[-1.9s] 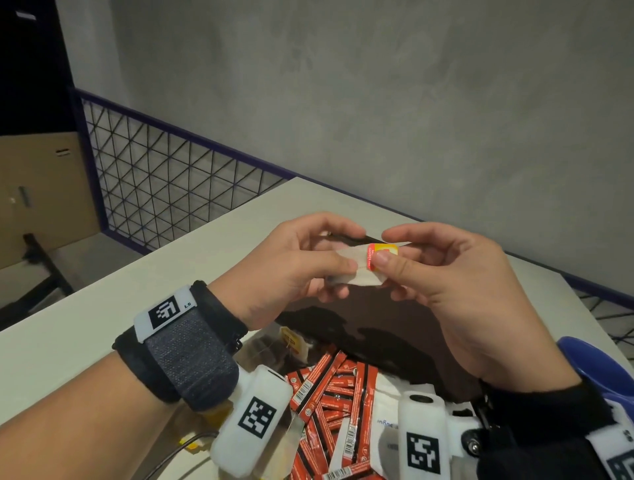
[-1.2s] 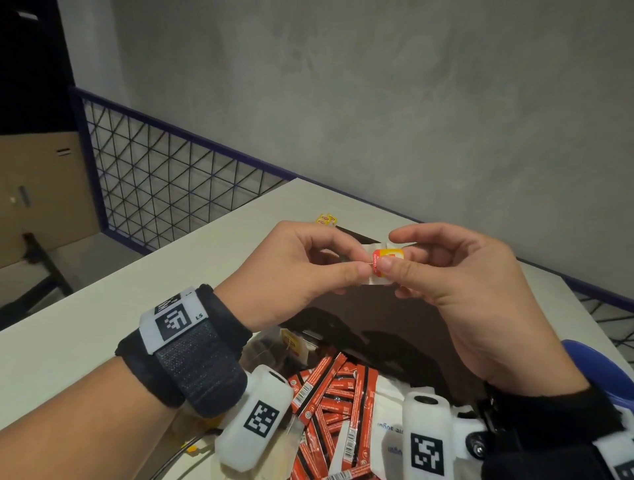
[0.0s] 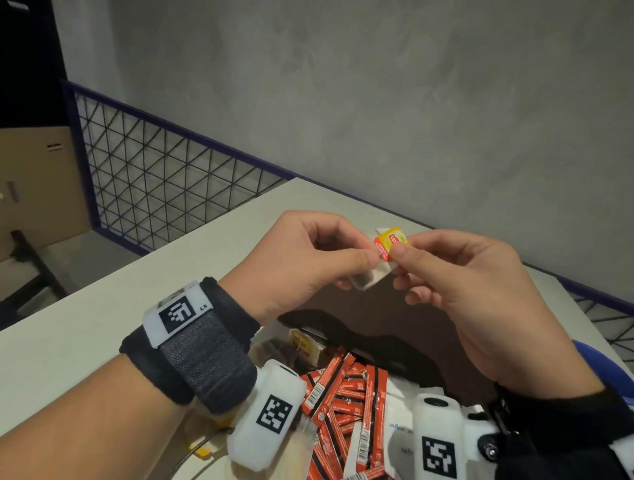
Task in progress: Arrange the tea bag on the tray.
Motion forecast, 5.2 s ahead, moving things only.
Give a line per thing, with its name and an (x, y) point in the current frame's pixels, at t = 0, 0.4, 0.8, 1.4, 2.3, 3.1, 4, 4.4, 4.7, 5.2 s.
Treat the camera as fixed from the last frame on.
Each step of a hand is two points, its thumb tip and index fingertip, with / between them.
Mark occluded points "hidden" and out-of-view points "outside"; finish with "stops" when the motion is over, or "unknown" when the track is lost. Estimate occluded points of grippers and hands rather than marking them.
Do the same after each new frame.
Lipton tea bag: (379, 258) (308, 270) (292, 269) (279, 274) (279, 274) hidden hidden hidden hidden hidden
bunch of Lipton tea bags: hidden (257, 388) (257, 388) (257, 388) (246, 380) (257, 369) (354, 289) (344, 282) (340, 268) (341, 273)
left hand: (371, 258)/(374, 254) (238, 159)/(238, 158) (247, 171)/(246, 168) (259, 172)/(254, 173) (213, 157)/(211, 156) (212, 154)/(211, 156) (376, 244)/(397, 268) (368, 255)/(376, 272) (362, 242)/(372, 262) (367, 243)/(379, 265)
right hand: (393, 247)/(389, 256) (314, 262)/(323, 260) (301, 266)/(303, 260) (292, 337)/(314, 345) (201, 427)/(243, 381) (272, 398)/(254, 391) (372, 254)/(365, 265) (378, 224)/(372, 248) (382, 248)/(387, 213) (372, 261)/(364, 239)

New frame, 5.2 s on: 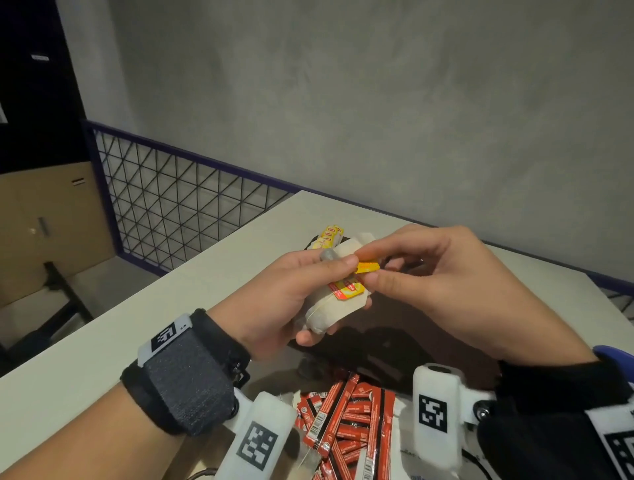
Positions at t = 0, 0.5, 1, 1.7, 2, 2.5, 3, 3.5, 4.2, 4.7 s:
bunch of Lipton tea bags: (339, 290) (344, 293) (346, 298) (338, 290) (323, 267) (317, 272) (320, 272) (323, 285) (321, 277) (271, 250)
Lipton tea bag: hidden (362, 244) (367, 251) (378, 238) (391, 271) (361, 265) (358, 257) (367, 273) (351, 276) (337, 232)
left hand: (357, 260)/(372, 282) (359, 260)/(377, 279) (362, 267)/(378, 281) (361, 273)/(365, 282) (346, 254)/(346, 271) (348, 261)/(347, 270) (349, 261)/(345, 269) (352, 281)/(356, 285) (353, 267)/(346, 275) (279, 220)/(279, 231)
right hand: (364, 278)/(353, 256) (374, 240)/(378, 244) (384, 238)/(387, 224) (403, 236)/(397, 236) (386, 261)/(388, 268) (370, 268)/(369, 232) (382, 250)/(374, 245) (376, 256)/(367, 247) (365, 259)/(364, 266) (361, 233)/(363, 225)

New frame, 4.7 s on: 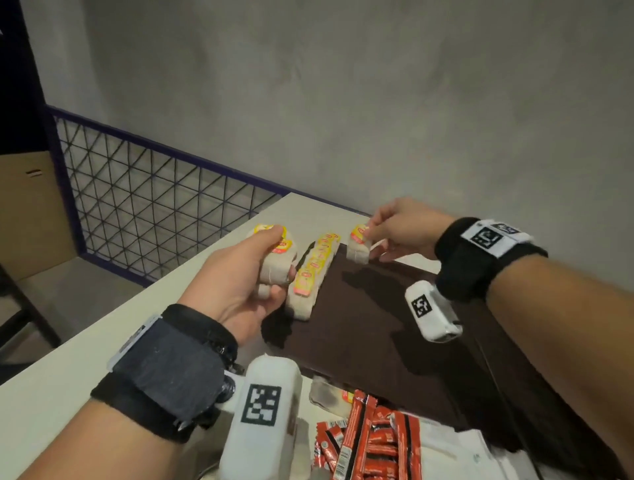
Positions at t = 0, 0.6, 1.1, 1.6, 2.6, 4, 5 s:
bunch of Lipton tea bags: (275, 259) (270, 259) (303, 257) (352, 273) (282, 250) (285, 259) (320, 270)
Lipton tea bag: (360, 244) (338, 242) (341, 245) hidden hidden hidden hidden
Lipton tea bag: hidden hidden (314, 261) (373, 291) (348, 245) (347, 250) hidden
left hand: (289, 228)/(287, 239) (277, 243)/(279, 239) (312, 256)/(314, 250) (369, 282)/(368, 258) (298, 246)/(306, 245) (293, 242)/(302, 245) (323, 263)/(336, 255)
right hand: (367, 241)/(369, 232) (352, 244)/(357, 242) (362, 224)/(370, 220) (388, 290)/(382, 296) (352, 240)/(360, 242) (352, 261)/(355, 242) (374, 260)/(379, 262)

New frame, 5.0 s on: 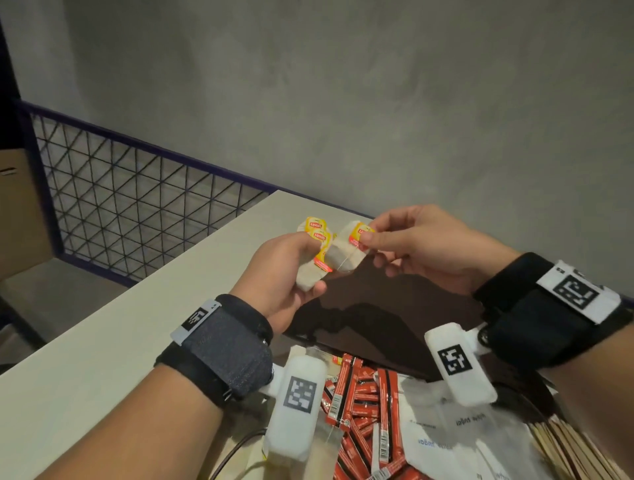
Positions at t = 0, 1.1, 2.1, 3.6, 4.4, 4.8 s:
bunch of Lipton tea bags: (314, 252) (276, 245) (281, 246) (334, 247) stops
Lipton tea bag: (350, 246) (331, 245) (333, 245) hidden hidden hidden
Lipton tea bag: hidden (279, 254) (284, 256) (337, 262) (343, 264) (346, 267)
left hand: (317, 246)/(327, 240) (270, 230)/(278, 225) (280, 232)/(287, 227) (326, 248)/(342, 225) (328, 248)/(332, 226) (334, 250)/(338, 226)
right hand: (360, 242)/(364, 244) (330, 246)/(341, 244) (348, 240)/(343, 240) (355, 246)/(356, 248) (355, 249)/(359, 243) (353, 252)/(359, 243)

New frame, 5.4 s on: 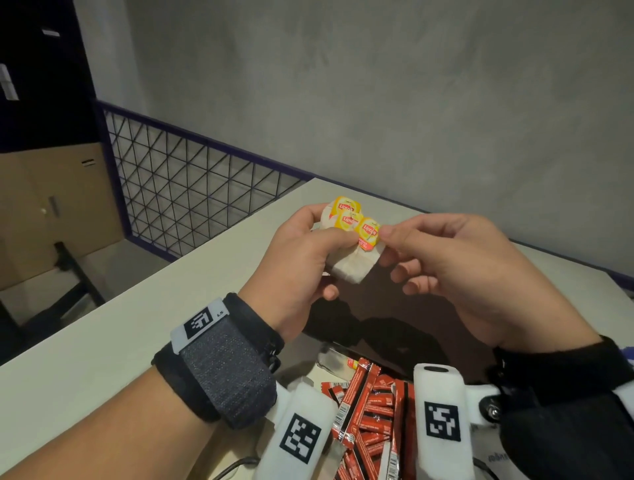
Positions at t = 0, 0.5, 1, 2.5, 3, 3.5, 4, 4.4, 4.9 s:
bunch of Lipton tea bags: (344, 228) (313, 224) (289, 222) (333, 229) (333, 230) (279, 217) (287, 214) (289, 215) (287, 221)
Lipton tea bag: (360, 251) (393, 246) (362, 238) hidden hidden (347, 240) hidden hidden hidden
Lipton tea bag: hidden hidden hidden (347, 245) (355, 243) (362, 230) (355, 241) stops
left hand: (355, 236)/(352, 217) (305, 234)/(317, 209) (282, 227)/(292, 211) (343, 238)/(339, 218) (341, 242)/(343, 223) (275, 220)/(288, 210) (287, 218)/(302, 210) (289, 221)/(302, 211) (288, 221)/(296, 216)
right hand: (378, 232)/(377, 251) (405, 233)/(407, 239) (374, 236)/(374, 232) (348, 239)/(354, 237) (356, 242)/(362, 242) (366, 227)/(371, 220) (360, 247)/(363, 241) (353, 260)/(364, 256) (356, 257)/(359, 251)

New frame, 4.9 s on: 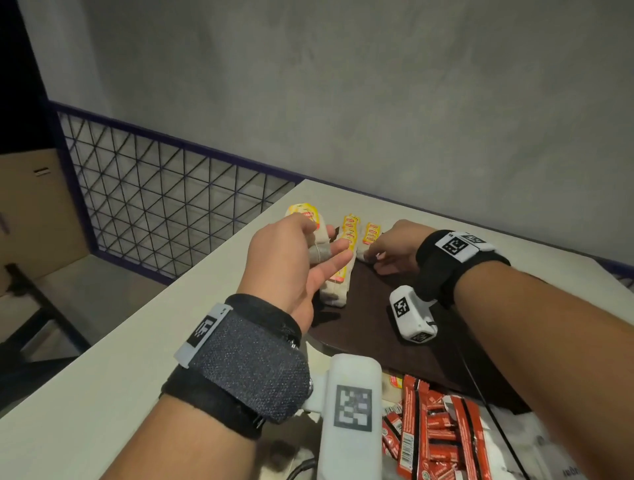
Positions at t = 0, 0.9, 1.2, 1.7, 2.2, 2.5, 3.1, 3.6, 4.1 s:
bunch of Lipton tea bags: (311, 230) (415, 236) (412, 239) (416, 242) (429, 258) (437, 263) (438, 260) (443, 257) (449, 237)
Lipton tea bag: (369, 242) hidden hidden hidden hidden hidden hidden hidden (404, 256)
left hand: (312, 230)/(322, 224) (414, 244)/(425, 235) (398, 225)/(419, 232) (389, 222)/(413, 235) (392, 230)/(408, 238) (407, 245)/(419, 250) (428, 255)/(437, 255) (426, 249)/(431, 249) (400, 224)/(406, 225)
right hand: (369, 262)/(372, 255) (434, 226)/(431, 228) (430, 223)/(437, 233) (463, 249)/(451, 243) (489, 270)/(464, 251) (459, 259)/(453, 243) (436, 247)/(442, 233) (450, 239)/(457, 243) (447, 233)/(454, 243)

